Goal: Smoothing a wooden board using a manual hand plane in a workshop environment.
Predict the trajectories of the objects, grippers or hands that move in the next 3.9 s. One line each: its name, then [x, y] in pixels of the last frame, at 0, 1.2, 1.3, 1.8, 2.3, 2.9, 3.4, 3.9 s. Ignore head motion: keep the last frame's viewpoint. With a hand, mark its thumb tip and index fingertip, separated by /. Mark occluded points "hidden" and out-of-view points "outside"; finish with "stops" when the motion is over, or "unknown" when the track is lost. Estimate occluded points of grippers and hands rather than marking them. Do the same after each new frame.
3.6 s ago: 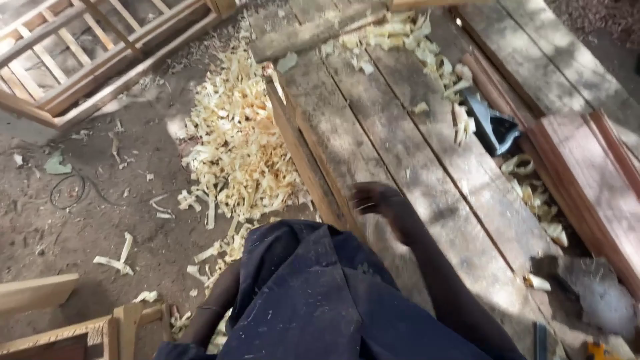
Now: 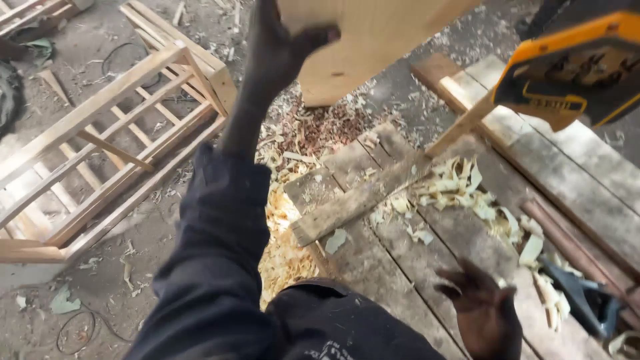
long pale wooden board: hidden [353, 255] [356, 255] [376, 259] [368, 253] outside outside outside
right hand: [512, 289]/[465, 259] [362, 213]/[384, 196] [373, 222]/[393, 215] [406, 241]/[397, 206] [435, 298]/[439, 295] outside outside outside

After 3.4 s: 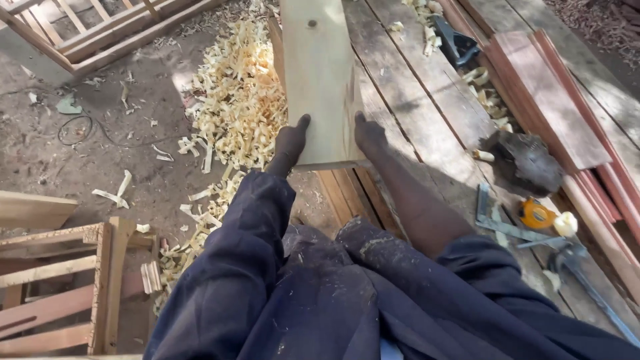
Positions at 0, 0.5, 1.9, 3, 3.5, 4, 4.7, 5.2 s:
long pale wooden board: [318, 55] [330, 128] outside [457, 337] [443, 304] [524, 338] [494, 306] outside
left hand: [313, 115]/[299, 133] [330, 238]/[312, 247] outside outside/[435, 348] outside outside/[491, 352] [496, 336]/[456, 324] outside
right hand: [356, 112]/[362, 130] [384, 230]/[384, 241] outside outside outside outside outside outside

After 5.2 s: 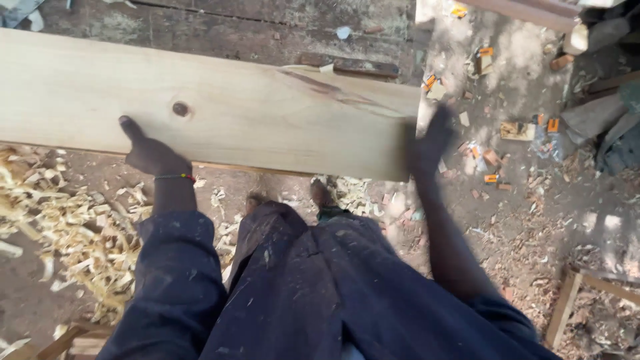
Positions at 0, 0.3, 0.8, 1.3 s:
right hand: [415, 121]/[439, 105] [394, 103]/[430, 86] [347, 125]/[360, 91] [360, 128]/[386, 102]

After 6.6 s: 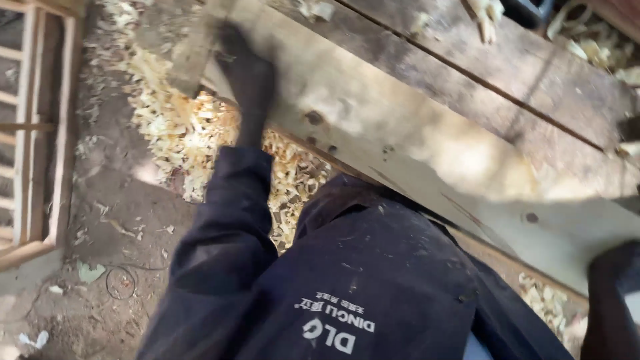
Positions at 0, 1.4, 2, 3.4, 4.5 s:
long pale wooden board: [470, 185] [538, 223] [609, 258] [611, 259] [590, 235]
metal hand plane: [525, 10] [525, 10] [525, 10] [525, 10] outside
left hand: [252, 57]/[226, 25] [375, 83]/[347, 64] [508, 196]/[482, 166] [475, 186]/[463, 164] [512, 200]/[503, 179]
right hand: [629, 254]/[630, 250] [587, 240]/[623, 238] outside outside outside

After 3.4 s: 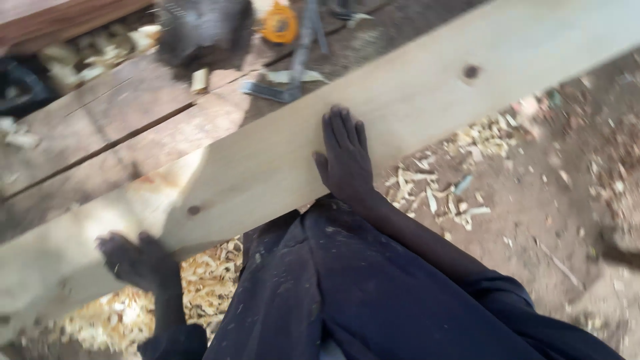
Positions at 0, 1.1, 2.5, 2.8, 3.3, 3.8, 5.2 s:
metal hand plane: [20, 88] [23, 80] [158, 50] [141, 38] [187, 66] [191, 59] outside
left hand: [139, 235]/[110, 234] [125, 242]/[107, 235] [126, 243]/[121, 231] [135, 240]/[118, 231] [135, 235]/[112, 229] [131, 235]/[110, 229] [30, 290]/[27, 322]
right hand: [315, 151]/[326, 116] [10, 48]/[37, 45] [189, 27]/[185, 8] [162, 12]/[155, 1] [219, 50]/[211, 33] [218, 31]/[216, 17] [4, 231]/outside

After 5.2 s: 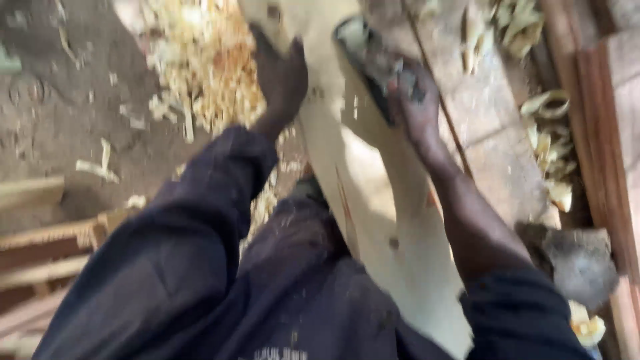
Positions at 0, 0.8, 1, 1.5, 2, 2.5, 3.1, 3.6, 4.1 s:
metal hand plane: [375, 68] [400, 155] [430, 240] [372, 41] [384, 77] [392, 156] [367, 64] [410, 273] [383, 109]
left hand: [295, 40]/[251, 24] [294, 36]/[244, 22] [292, 34]/[244, 22] [294, 34]/[245, 20] [293, 28]/[245, 13] [292, 33]/[243, 18] [291, 29]/[242, 14] [289, 35]/[243, 21] [289, 37]/[242, 23]
right hand: [396, 76]/[398, 57] [414, 180]/[421, 154] [438, 256]/[446, 231] [384, 54]/[387, 36] [396, 99]/[400, 88] [402, 180]/[407, 160] [380, 77]/[383, 52] [414, 290]/[418, 265] [397, 123]/[392, 103]

